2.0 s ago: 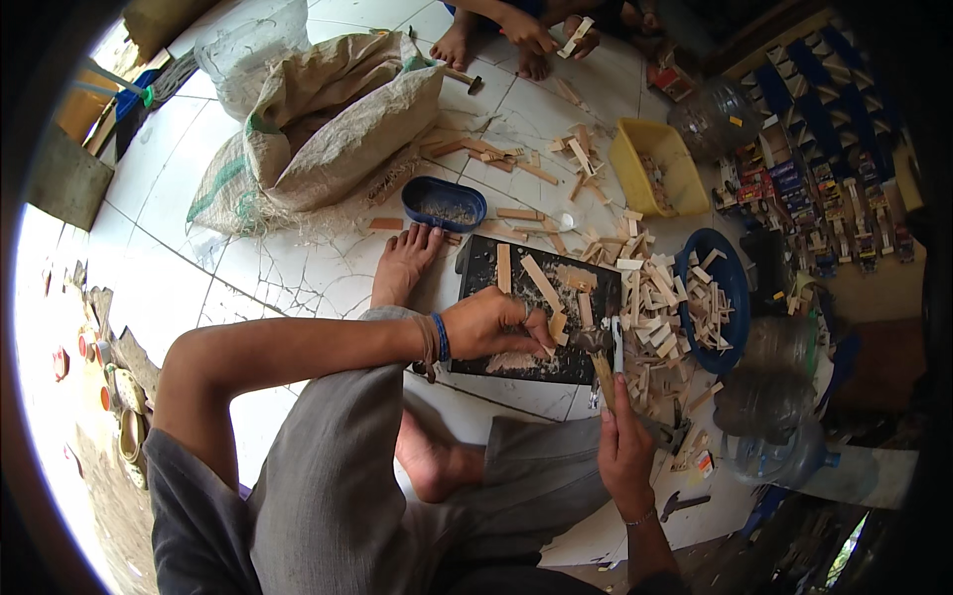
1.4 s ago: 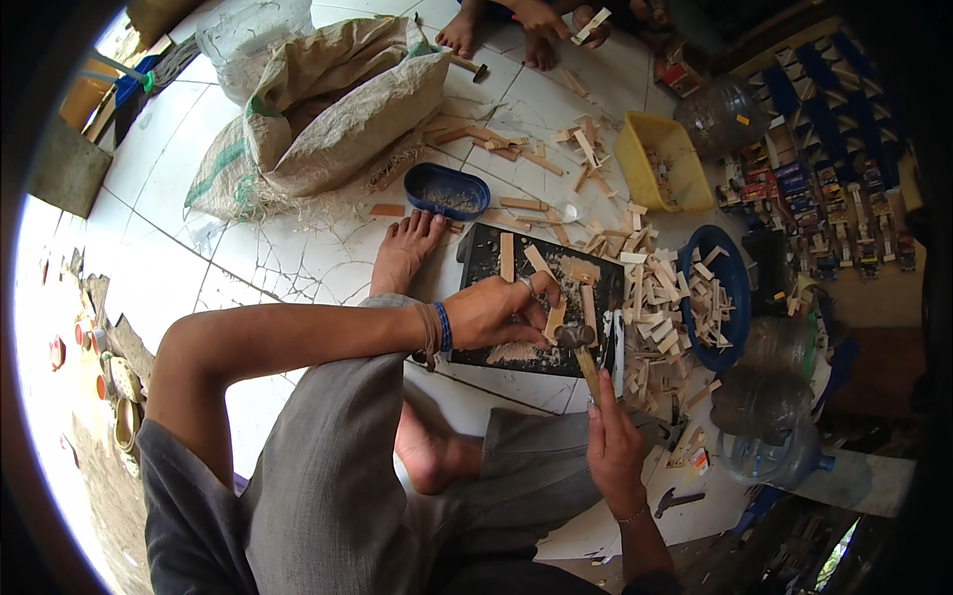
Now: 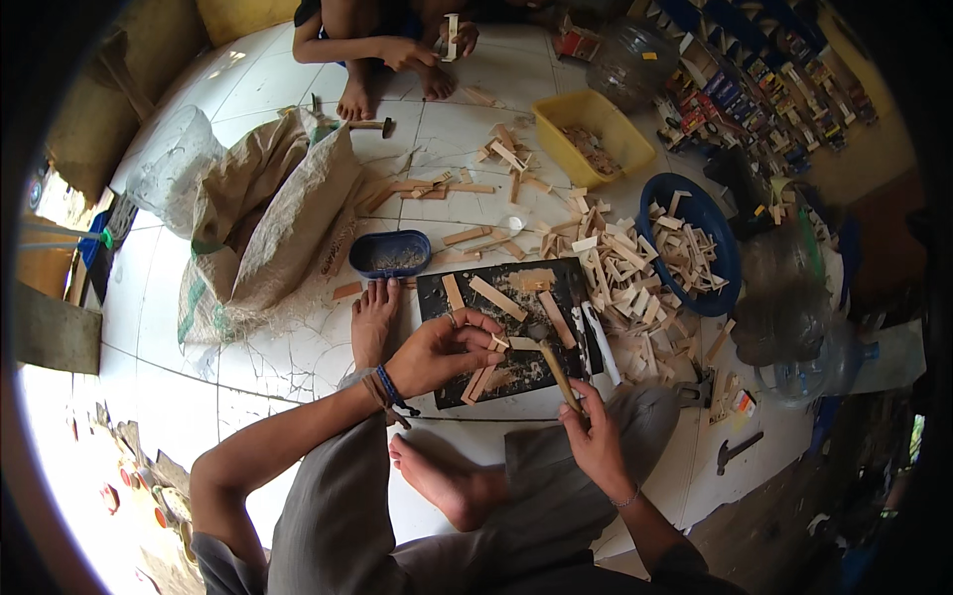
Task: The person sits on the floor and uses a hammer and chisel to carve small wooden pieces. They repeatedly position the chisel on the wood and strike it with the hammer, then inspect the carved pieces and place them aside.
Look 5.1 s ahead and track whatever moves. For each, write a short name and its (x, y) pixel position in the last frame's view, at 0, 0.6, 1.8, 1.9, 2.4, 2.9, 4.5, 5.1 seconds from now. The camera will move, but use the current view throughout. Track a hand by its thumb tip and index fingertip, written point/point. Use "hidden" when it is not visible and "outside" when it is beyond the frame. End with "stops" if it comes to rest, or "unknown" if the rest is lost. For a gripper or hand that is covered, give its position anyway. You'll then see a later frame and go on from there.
wooden-handled hammer with red grip end: (558, 375) (504, 454) (520, 457) stops
small short wooden piece: (499, 342) (497, 419) (559, 363) (564, 358) (553, 385) (549, 398) (552, 389) (550, 368)
long tan wooden strip: (479, 381) hidden hidden hidden (499, 328) stops
left hand: (490, 359)/(497, 331) (487, 423)/(487, 410) (484, 385)/(504, 371) (482, 368)/(506, 355) (499, 379)/(517, 363) (522, 400)/(523, 391) (502, 340)/(519, 321) (520, 314)/(537, 274)
right hand: (563, 407)/(570, 384) (512, 462)/(513, 436) (550, 364)/(538, 367) (574, 354)/(556, 350) (561, 387)/(552, 372) (554, 396)/(548, 396) (555, 387)/(550, 389) (562, 371)/(555, 365)

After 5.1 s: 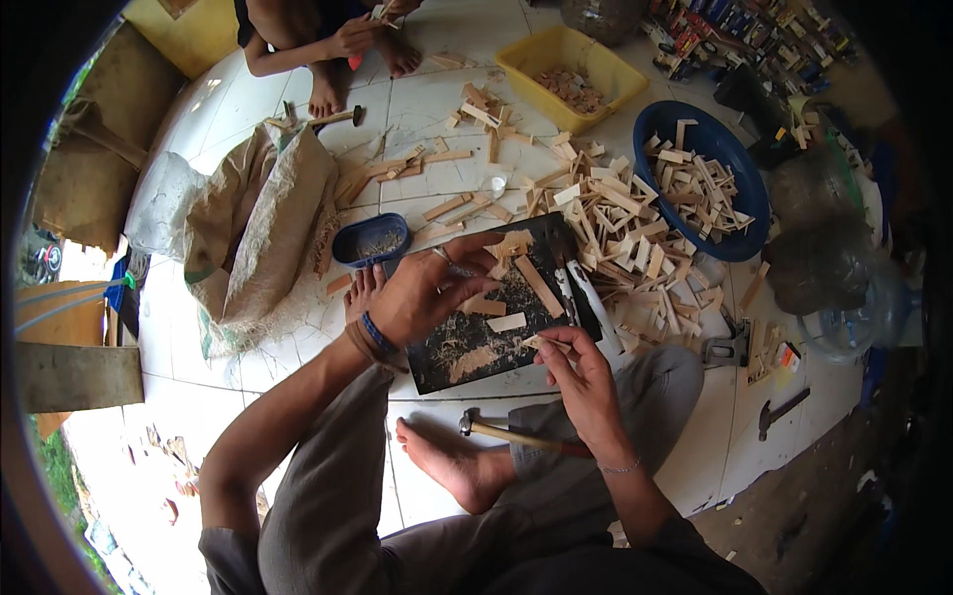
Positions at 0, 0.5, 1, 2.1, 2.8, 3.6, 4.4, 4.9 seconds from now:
small short wooden piece: (533, 342) (537, 345) (538, 351) (556, 346) (552, 348) (553, 342) stops
long pale wooden strip: (463, 287) (464, 310) (451, 310) (504, 341) (506, 349) (513, 347) (521, 341) (518, 341)
left hand: (484, 288)/(496, 242) (437, 280)/(450, 241) (411, 271)/(443, 257) (514, 365)/(521, 333) (517, 366)/(522, 335) (522, 358)/(538, 332) stops
right hand: (545, 346)/(541, 338) (545, 351)/(541, 342) (543, 359)/(538, 348) (573, 335)/(565, 327) (566, 339)/(560, 328) (565, 329)/(559, 325) (558, 325)/(555, 327) (557, 325)/(556, 329)

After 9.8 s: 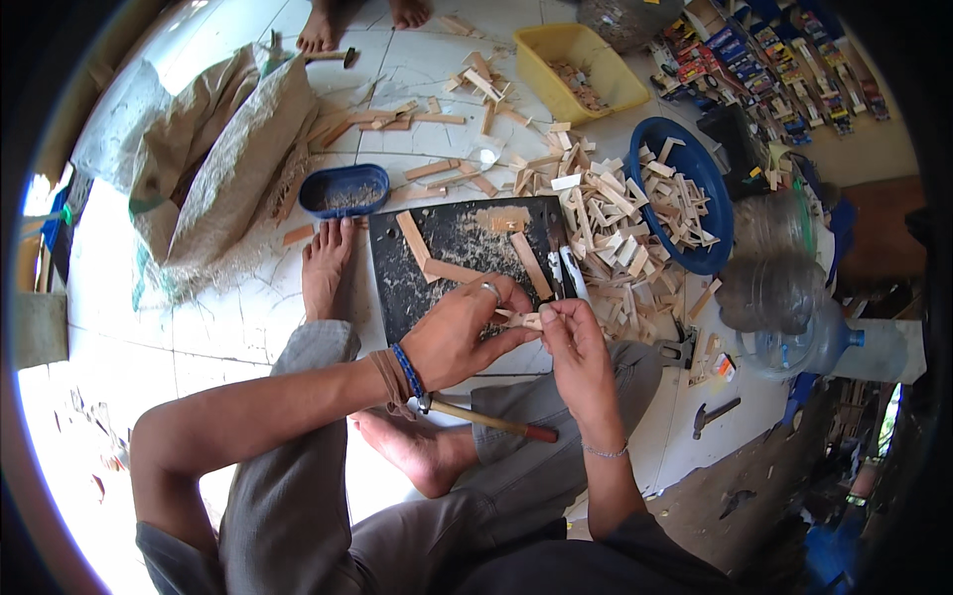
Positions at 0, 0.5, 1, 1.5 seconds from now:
small short wooden piece: (533, 320) (523, 320) (532, 297) (512, 287)
left hand: (529, 339)/(520, 306) (505, 336)/(516, 314) (495, 324)/(514, 320) (484, 315)/(496, 307)
right hand: (545, 310)/(543, 313) (533, 309)/(537, 305) (514, 304)/(534, 282) (518, 300)/(528, 287)

